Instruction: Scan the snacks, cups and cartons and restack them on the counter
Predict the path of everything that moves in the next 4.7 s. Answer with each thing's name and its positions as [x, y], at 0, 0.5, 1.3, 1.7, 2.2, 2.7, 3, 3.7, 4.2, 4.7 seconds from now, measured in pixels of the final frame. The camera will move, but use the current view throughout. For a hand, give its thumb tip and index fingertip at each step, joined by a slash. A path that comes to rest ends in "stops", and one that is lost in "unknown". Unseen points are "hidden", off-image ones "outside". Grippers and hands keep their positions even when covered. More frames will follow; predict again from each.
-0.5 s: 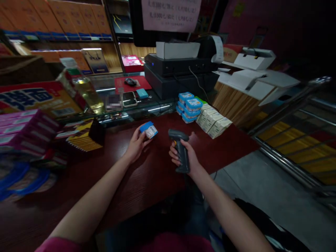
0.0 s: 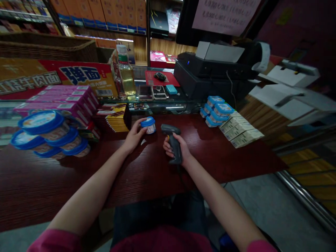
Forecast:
dark gray barcode scanner: [173, 142] [174, 143] [135, 152] [121, 153] [133, 150] [204, 143] [227, 145] [228, 145] [190, 138] [181, 139]
round snack cup with blue lid: [149, 125] [151, 127] outside outside [7, 129] stops
square snack tub with light blue lid: [224, 110] [224, 110] [224, 110] [224, 110] [224, 110] [224, 110] [224, 110] [226, 104] [158, 120] [151, 124]
left hand: [148, 128]/[147, 120] [149, 130]/[149, 120] outside outside [1, 149]/outside [175, 152]/[179, 139] [208, 125]/[202, 112] [225, 110]/[226, 107] [156, 121]/[154, 118] [144, 120]/[150, 121]
right hand: [172, 133]/[168, 140] [172, 133]/[168, 141] [131, 143]/[129, 149] [116, 145]/[115, 149] [130, 141]/[127, 147] [202, 136]/[200, 138] [226, 137]/[222, 138] [228, 138]/[224, 138] [186, 130]/[182, 135] [180, 133]/[175, 138]

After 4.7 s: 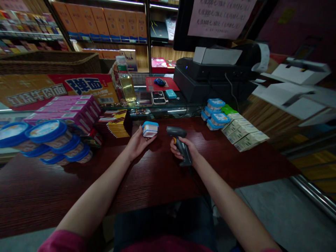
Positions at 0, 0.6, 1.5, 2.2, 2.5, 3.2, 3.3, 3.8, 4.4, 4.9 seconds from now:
dark gray barcode scanner: [180, 143] [179, 146] [180, 146] [178, 147] [179, 147] [217, 147] [222, 149] [227, 146] [224, 146] [179, 145]
square snack tub with light blue lid: [150, 130] [150, 132] [126, 156] [109, 153] [107, 145] stops
square snack tub with light blue lid: [220, 120] [220, 120] [220, 120] [220, 120] [220, 120] [220, 120] [220, 120] [220, 119] [208, 119] [146, 134]
left hand: [143, 125]/[149, 126] [144, 125]/[151, 129] [132, 163]/[128, 156] [112, 162]/[117, 150] [109, 153]/[116, 142] [181, 152]/[189, 142] [195, 144]/[203, 132] [217, 127]/[215, 115] [204, 121]/[203, 118] [139, 135]/[138, 130]
right hand: [178, 138]/[174, 143] [175, 140]/[173, 145] [177, 141]/[174, 145] [176, 142]/[173, 146] [176, 141]/[174, 146] [215, 141]/[211, 142] [222, 141]/[218, 143] [229, 138]/[224, 140] [225, 139]/[220, 142] [180, 138]/[175, 146]

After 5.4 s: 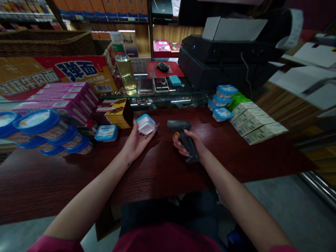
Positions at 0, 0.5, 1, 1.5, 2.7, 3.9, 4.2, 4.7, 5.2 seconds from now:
dark gray barcode scanner: [184, 138] [185, 140] [188, 140] [186, 142] [200, 136] [245, 141] [209, 132] [181, 132] [178, 134]
square snack tub with light blue lid: [146, 125] [149, 127] [142, 130] [99, 132] [100, 128] stops
square snack tub with light blue lid: [222, 114] [222, 114] [222, 114] [222, 114] [222, 114] [207, 117] [163, 126] [147, 121] [149, 124]
left hand: [137, 119]/[150, 120] [143, 125]/[149, 122] [142, 136]/[142, 122] [105, 140]/[105, 131] [114, 140]/[111, 122] [207, 117]/[205, 110] [158, 127]/[159, 116] [139, 115]/[150, 116] [140, 118]/[151, 117]
right hand: [183, 131]/[178, 139] [182, 132]/[179, 141] [186, 132]/[181, 139] [184, 134]/[179, 140] [199, 128]/[194, 134] [247, 133]/[235, 136] [211, 124]/[201, 130] [182, 124]/[174, 131] [175, 129]/[171, 135]

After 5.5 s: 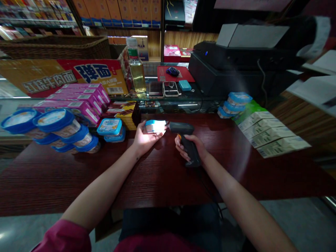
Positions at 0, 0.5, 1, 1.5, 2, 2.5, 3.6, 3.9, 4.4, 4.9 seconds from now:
dark gray barcode scanner: [187, 141] [195, 138] [192, 140] [191, 139] [213, 139] [247, 144] [207, 139] [179, 145] [183, 144] [182, 147]
square snack tub with light blue lid: [155, 127] [149, 130] [102, 125] [104, 123] stops
square snack tub with light blue lid: [239, 99] [239, 99] [239, 99] [239, 99] [239, 99] [239, 99] [160, 124] [148, 120] [149, 128] [149, 126]
left hand: [146, 121]/[158, 121] [149, 135]/[143, 126] [114, 128]/[98, 125] [120, 129]/[99, 120] [171, 150]/[172, 136] [231, 122]/[226, 108] [155, 123]/[156, 121] [141, 125]/[144, 120] [146, 128]/[151, 123] [145, 123]/[152, 123]
right hand: [184, 136]/[179, 143] [193, 131]/[189, 136] [190, 133]/[186, 137] [190, 132]/[185, 137] [212, 131]/[206, 134] [249, 136]/[239, 138] [207, 131]/[200, 137] [176, 138]/[171, 146] [181, 136]/[176, 142] [180, 138]/[174, 145]

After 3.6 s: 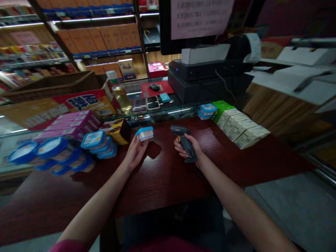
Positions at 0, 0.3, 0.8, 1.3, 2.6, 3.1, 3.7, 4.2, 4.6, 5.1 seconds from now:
dark gray barcode scanner: [184, 141] [161, 151] [164, 149] [162, 151] [163, 151] [165, 149] [215, 133] [224, 128] [215, 134] [171, 140]
square snack tub with light blue lid: [145, 134] [134, 133] [135, 140] [136, 139] [123, 156] [122, 149] stops
square snack tub with light blue lid: [208, 109] [208, 109] [208, 109] [208, 109] [208, 109] [208, 109] [208, 109] [209, 109] [178, 124] [146, 140]
left hand: [140, 135]/[141, 132] [129, 138]/[131, 133] [131, 140]/[136, 135] [130, 136]/[138, 135] [122, 169]/[126, 156] [122, 155]/[128, 147] [180, 137]/[184, 127] [208, 113]/[211, 108] [176, 127]/[175, 122] [137, 142]/[137, 138]
right hand: [183, 134]/[178, 141] [156, 145]/[154, 152] [161, 142]/[158, 148] [159, 144]/[156, 151] [160, 144]/[158, 150] [163, 143]/[160, 148] [214, 127]/[206, 127] [223, 124]/[216, 121] [212, 129]/[207, 133] [172, 132]/[166, 141]

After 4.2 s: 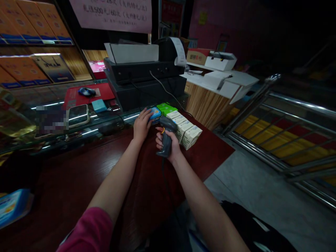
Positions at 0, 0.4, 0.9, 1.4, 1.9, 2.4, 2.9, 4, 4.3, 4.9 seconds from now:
dark gray barcode scanner: [166, 135] [157, 145] [93, 175] [89, 179] [86, 193] [89, 188] [96, 184] [158, 141] [159, 139] [166, 135]
square snack tub with light blue lid: [154, 114] [114, 143] [52, 185] [53, 193] [54, 184] [50, 186] outside outside stops
square snack tub with light blue lid: [155, 122] [155, 122] [155, 122] [155, 122] [155, 122] [155, 122] [155, 122] [155, 122] [155, 122] [144, 126]
left hand: [152, 119]/[155, 113] [107, 149]/[107, 142] [18, 203]/[33, 188] [11, 195]/[49, 184] [26, 183]/[50, 177] [28, 189]/[42, 183] outside [38, 212]/[49, 190] [128, 150]/[136, 137] [142, 131]/[144, 123]
right hand: [164, 131]/[158, 129] [153, 141]/[150, 145] [89, 165]/[87, 178] [84, 169]/[86, 182] [76, 187]/[80, 199] [82, 180]/[84, 192] [88, 177]/[90, 187] [155, 133]/[152, 140] [156, 130]/[153, 136] [166, 126]/[161, 133]

